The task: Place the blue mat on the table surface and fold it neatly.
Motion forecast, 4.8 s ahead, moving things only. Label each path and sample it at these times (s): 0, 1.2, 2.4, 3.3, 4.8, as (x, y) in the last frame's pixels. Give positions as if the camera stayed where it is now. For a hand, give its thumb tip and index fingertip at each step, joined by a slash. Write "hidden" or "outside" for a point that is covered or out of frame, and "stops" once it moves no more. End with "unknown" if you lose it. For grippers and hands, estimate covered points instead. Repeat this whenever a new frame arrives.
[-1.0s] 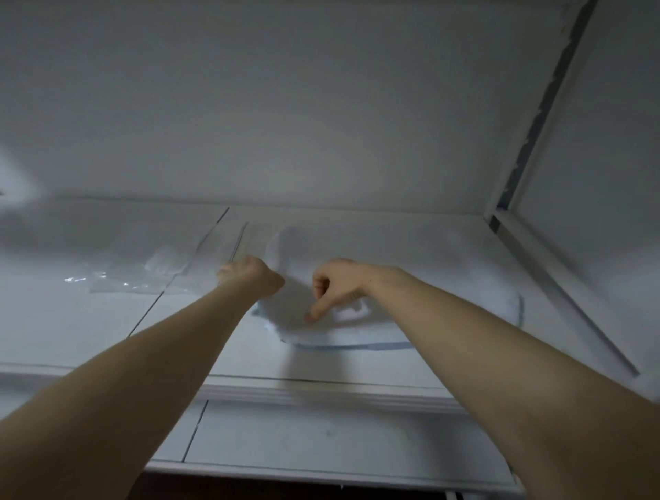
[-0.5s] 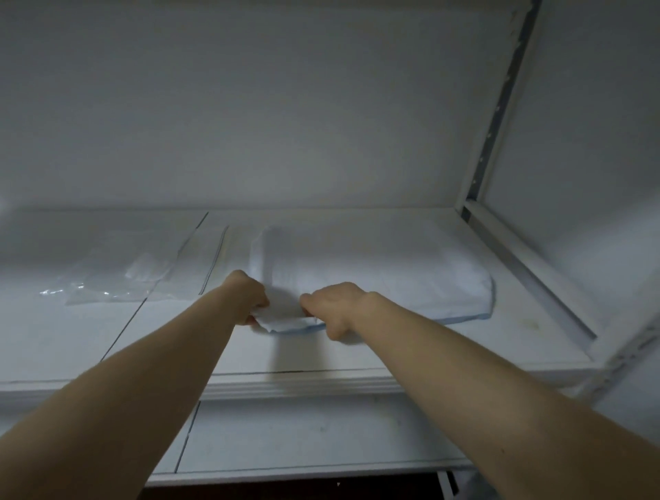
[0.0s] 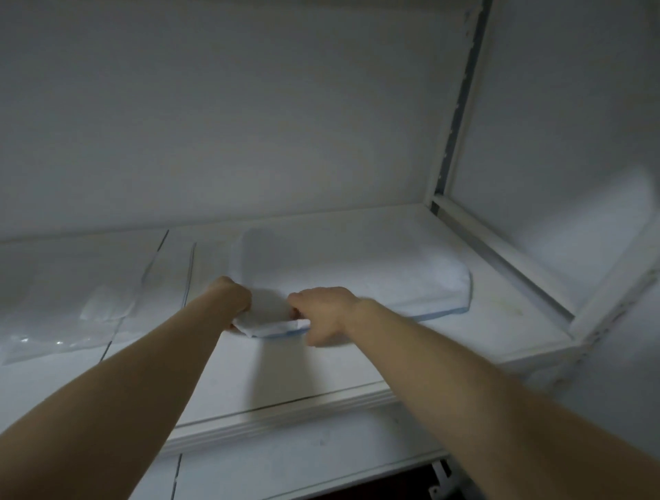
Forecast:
white and blue mat: (351, 270) (351, 272) (347, 282) (347, 293) (363, 270)
left hand: (247, 307)/(237, 302) (375, 315)/(372, 299) (302, 264)/(264, 257) (299, 245)/(264, 240) (232, 288)/(221, 277)
right hand: (308, 332)/(295, 311) (415, 313)/(405, 302) (355, 259)/(359, 245) (343, 240)/(356, 227) (312, 275)/(304, 259)

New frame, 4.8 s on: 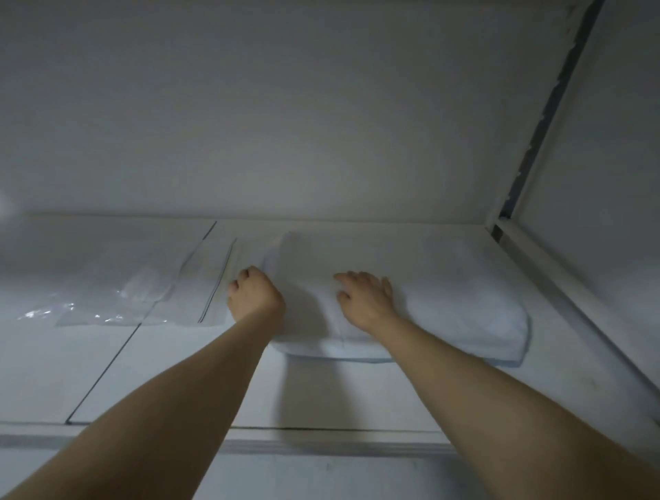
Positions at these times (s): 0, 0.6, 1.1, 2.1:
white and blue mat: (397, 294) (381, 295) (376, 294) (357, 294)
clear plastic zip bag: (142, 280) (142, 280) (144, 278) (45, 285)
left hand: (256, 290)/(250, 276) (261, 286)/(265, 301) (220, 270)/(223, 278) (221, 273)/(228, 281)
right hand: (341, 290)/(335, 270) (255, 316)/(274, 298) (243, 306)/(243, 274) (251, 262)/(242, 256)

